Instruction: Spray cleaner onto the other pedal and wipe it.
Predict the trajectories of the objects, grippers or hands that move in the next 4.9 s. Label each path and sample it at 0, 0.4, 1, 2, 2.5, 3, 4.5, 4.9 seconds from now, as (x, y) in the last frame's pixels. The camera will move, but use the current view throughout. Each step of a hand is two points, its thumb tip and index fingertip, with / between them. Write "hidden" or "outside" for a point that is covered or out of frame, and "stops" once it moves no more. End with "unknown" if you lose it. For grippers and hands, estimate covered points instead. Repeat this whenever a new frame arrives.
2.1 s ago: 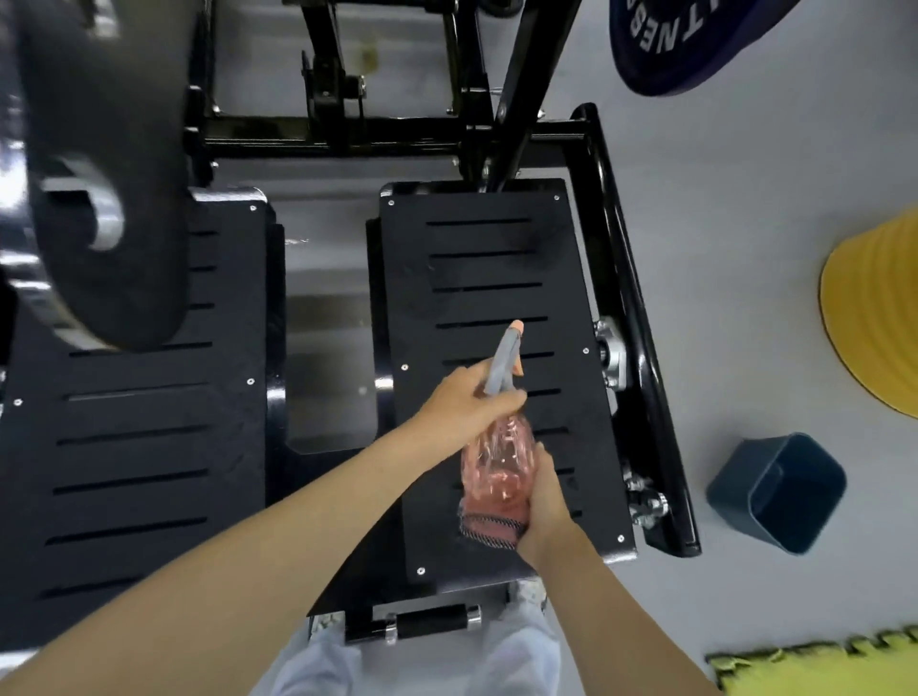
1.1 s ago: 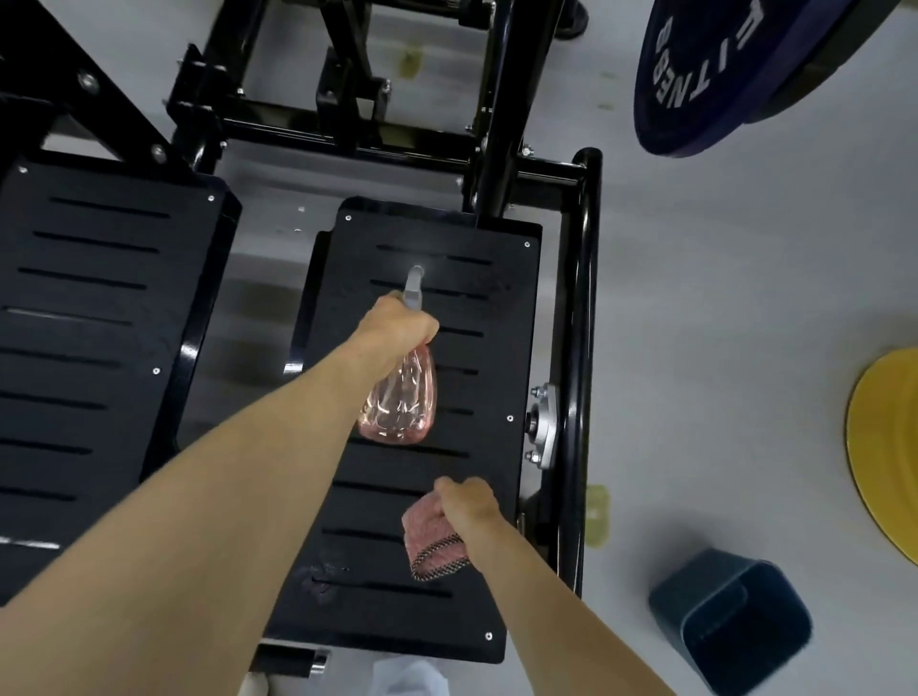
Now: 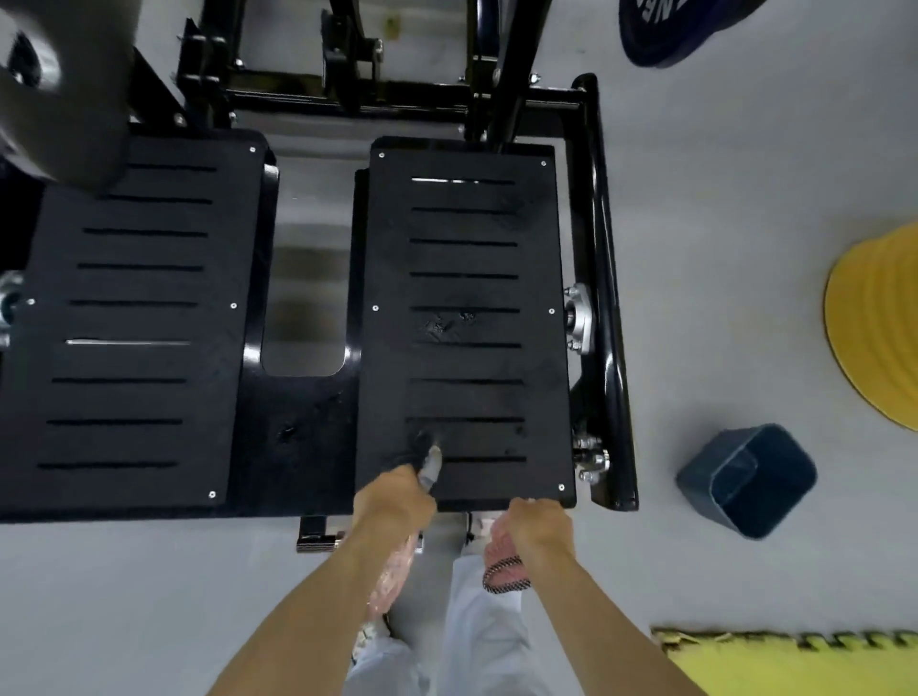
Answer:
pink spray bottle: (400, 552) (437, 623) (287, 483) (298, 442) (296, 441) (293, 438) (239, 394) (239, 394)
pink cleaning cloth: (503, 560) (516, 624) (459, 591) (511, 475) (501, 442) (460, 435) (477, 412) (579, 346)
left hand: (420, 489)/(417, 475) (468, 543)/(461, 536) (320, 458)/(304, 466) (326, 450)/(282, 453) (510, 406)/(509, 438) (310, 417)/(273, 484) (321, 410)/(277, 434) (580, 326)/(585, 335)
right hand: (516, 507)/(514, 521) (535, 578)/(518, 583) (477, 547)/(469, 553) (516, 470)/(491, 460) (507, 450)/(544, 405) (473, 437)/(465, 415) (492, 411)/(474, 389) (586, 357)/(570, 335)

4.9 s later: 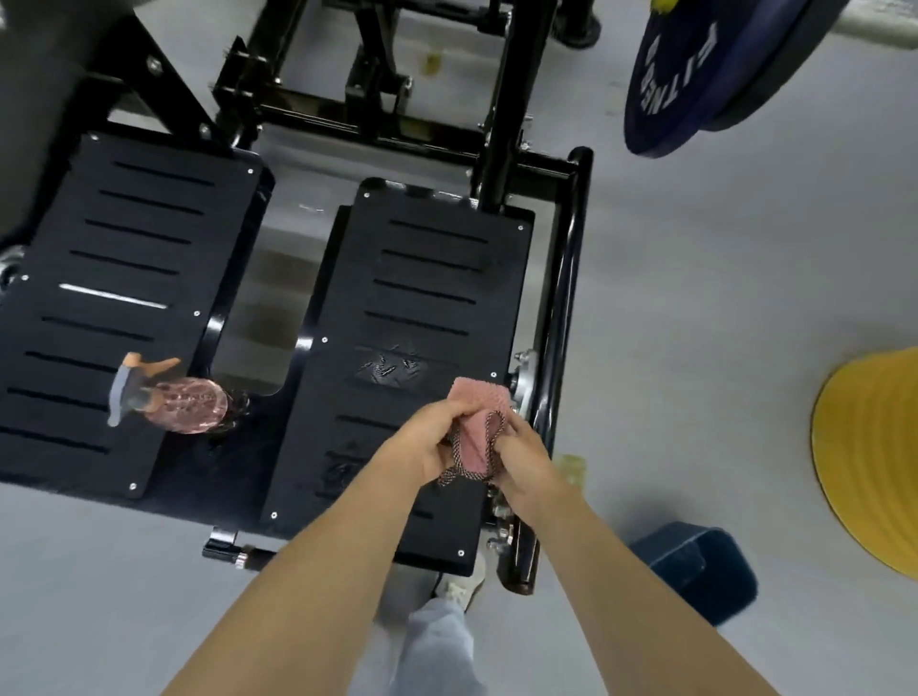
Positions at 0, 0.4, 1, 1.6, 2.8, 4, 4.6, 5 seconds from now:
pink cleaning cloth: (476, 423) (463, 376) (412, 276) (371, 180) (377, 200) (474, 235) (499, 233) (516, 234)
left hand: (480, 405)/(486, 413) (453, 341)/(460, 351) (415, 265)/(410, 256) (363, 188)/(360, 186) (364, 228)/(381, 182) (463, 252)/(499, 224) (479, 243)/(522, 223) (502, 249)/(542, 231)
right hand: (479, 436)/(473, 411) (458, 403)/(470, 386) (477, 316)/(499, 303) (476, 300)/(518, 242) (477, 301)/(518, 242) (483, 302)/(518, 243) (478, 300)/(539, 263) (476, 301)/(542, 273)

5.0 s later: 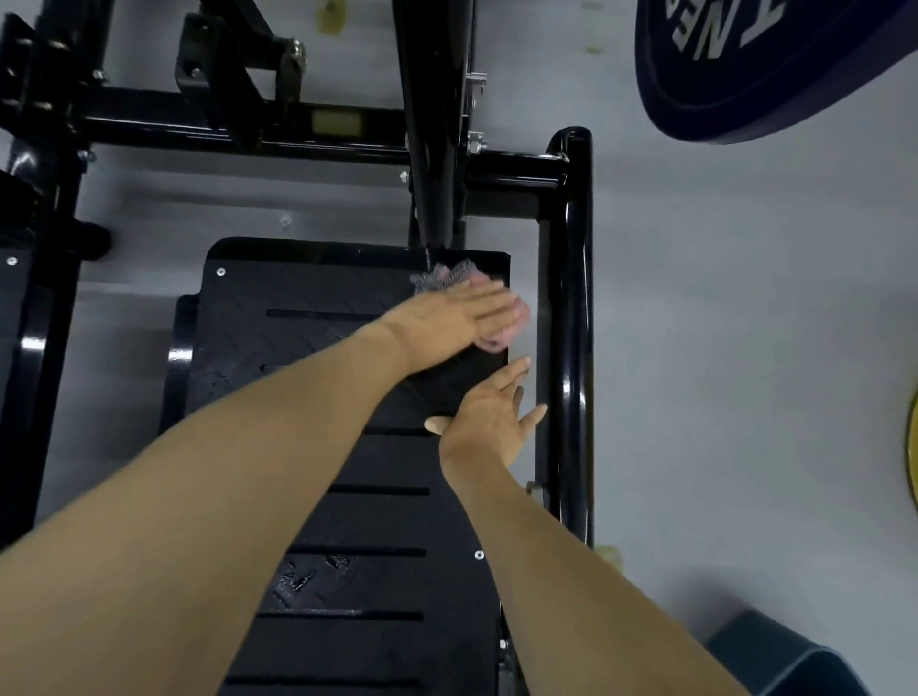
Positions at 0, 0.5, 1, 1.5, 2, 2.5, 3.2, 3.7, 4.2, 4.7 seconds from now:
pink cleaning cloth: (479, 304) (450, 303) (418, 329) (369, 344) (302, 345) (217, 349) (274, 385) (261, 414) (321, 409) (338, 423)
left hand: (460, 330)/(522, 293) (421, 325)/(486, 283) (407, 363)/(455, 307) (368, 377)/(400, 308) (306, 383)/(318, 304) (222, 398)/(235, 311) (270, 421)/(306, 349) (258, 457)/(293, 382) (333, 443)/(350, 373) (348, 453)/(376, 386)
right hand: (430, 424)/(532, 363) (429, 423)/(536, 365) (426, 419)/(542, 373) (439, 422)/(514, 327) (435, 417)/(476, 325) (438, 419)/(475, 324) (432, 416)/(472, 324) (433, 417)/(473, 324) (432, 418)/(472, 323) (440, 428)/(490, 357)

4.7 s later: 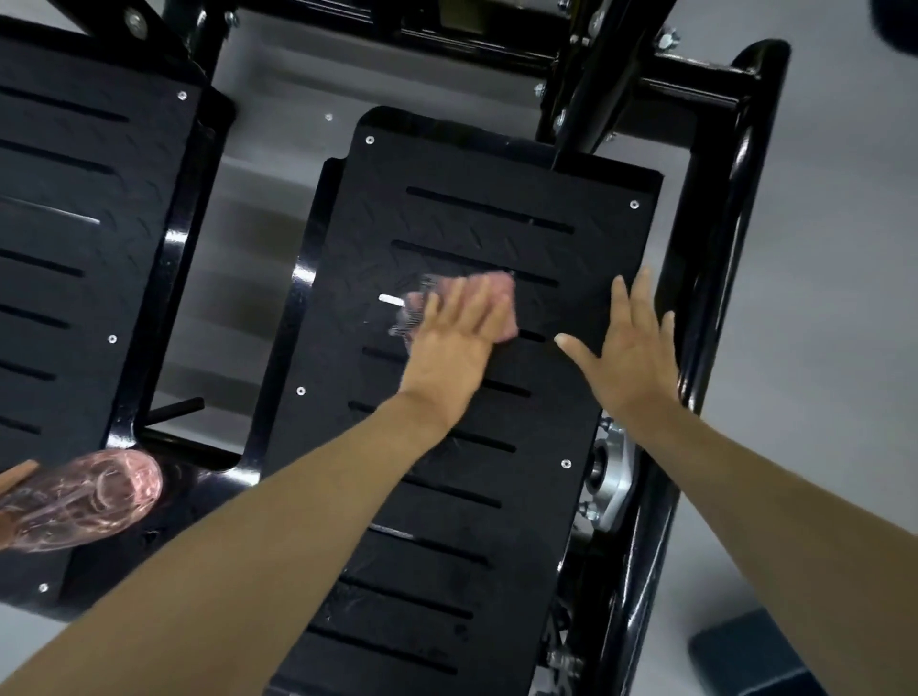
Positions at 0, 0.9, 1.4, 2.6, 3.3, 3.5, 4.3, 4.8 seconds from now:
pink cleaning cloth: (462, 307) (591, 286) (604, 315) (560, 374) (447, 340) (487, 363) (440, 351) (391, 345)
left hand: (465, 338)/(506, 278) (575, 318)/(640, 257) (590, 355)/(670, 322) (527, 398)/(603, 353) (433, 374)/(484, 312) (482, 403)/(523, 331) (410, 373)/(486, 332) (349, 370)/(421, 326)
right hand: (559, 333)/(624, 274) (642, 401)/(714, 315) (643, 399)/(708, 313) (648, 420)/(709, 345) (590, 440)/(662, 385) (559, 442)/(636, 380) (495, 495)/(586, 386) (493, 493)/(584, 385)

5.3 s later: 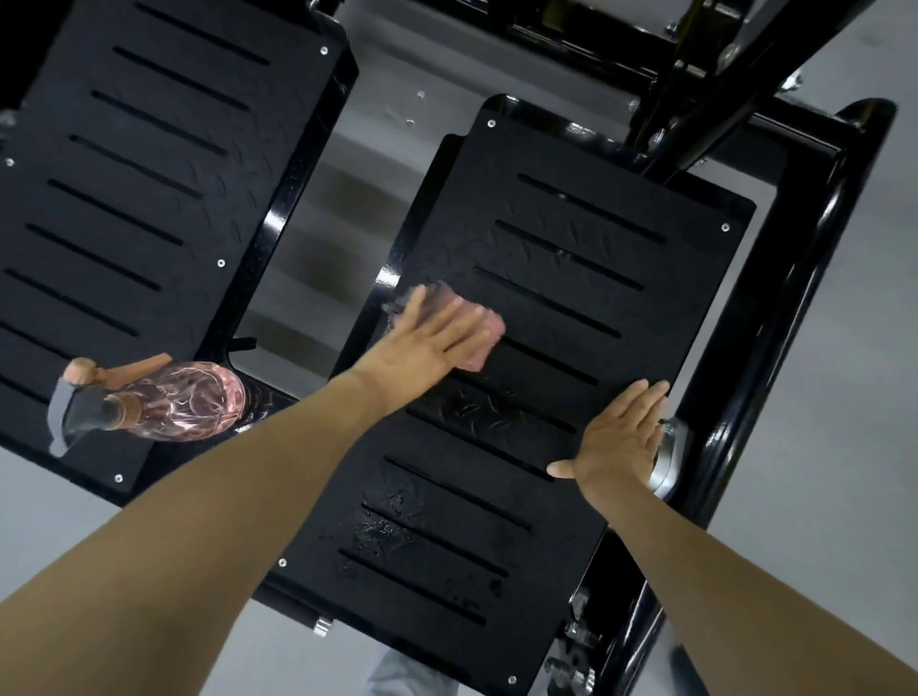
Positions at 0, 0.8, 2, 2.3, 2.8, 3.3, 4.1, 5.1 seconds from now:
pink cleaning cloth: (452, 326) (450, 372) (594, 435) (585, 412) (622, 440) (589, 432) (510, 423) (466, 442)
left hand: (409, 346)/(491, 310) (444, 403)/(485, 348) (569, 452)/(641, 425) (562, 446)/(631, 394) (599, 473)/(679, 430) (563, 464)/(635, 415) (475, 438)/(555, 421) (449, 465)/(506, 432)
right hand: (544, 468)/(649, 383) (544, 470)/(649, 384) (648, 483)/(683, 422) (654, 500)/(709, 434) (683, 519)/(745, 460) (647, 535)/(706, 481) (577, 533)/(628, 469) (553, 518)/(605, 466)

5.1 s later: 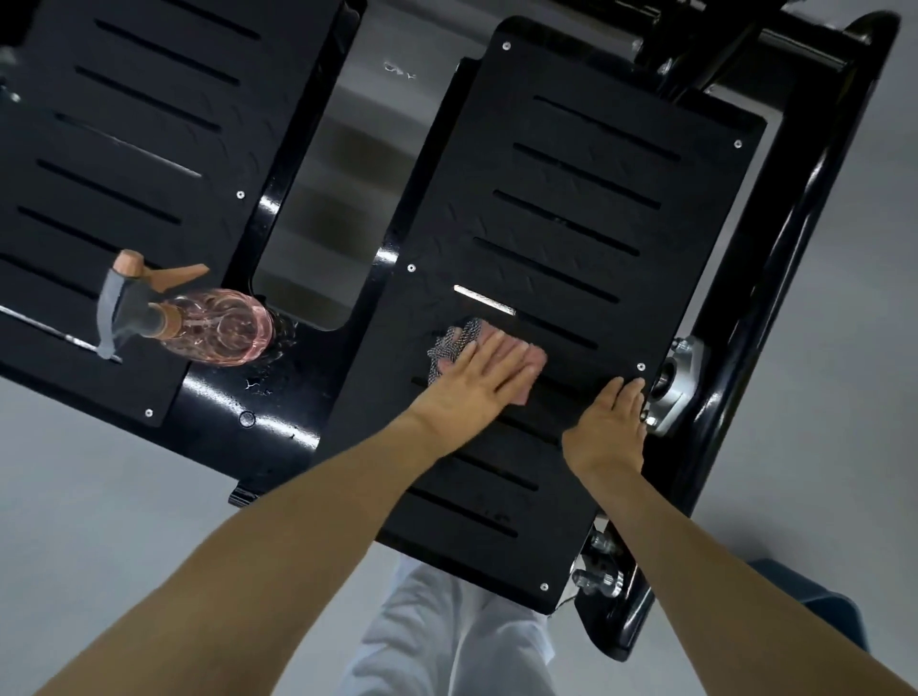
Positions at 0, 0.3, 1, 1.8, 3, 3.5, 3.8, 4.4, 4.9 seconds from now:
pink cleaning cloth: (492, 362) (396, 297) (405, 340) (483, 395) (571, 442) (583, 439) (611, 396) (540, 405) (475, 436)
left hand: (476, 385)/(532, 348) (375, 329)/(425, 270) (396, 380)/(433, 311) (471, 422)/(515, 372) (547, 461)/(614, 443) (555, 458)/(630, 438) (575, 421)/(654, 380) (522, 440)/(575, 379) (462, 471)/(498, 405)
right hand: (578, 431)/(627, 379) (570, 431)/(628, 379) (569, 448)/(623, 392) (581, 464)/(614, 401) (617, 467)/(639, 422) (629, 485)/(605, 478) (626, 493)/(608, 473) (605, 535)/(589, 483) (592, 549)/(602, 471)

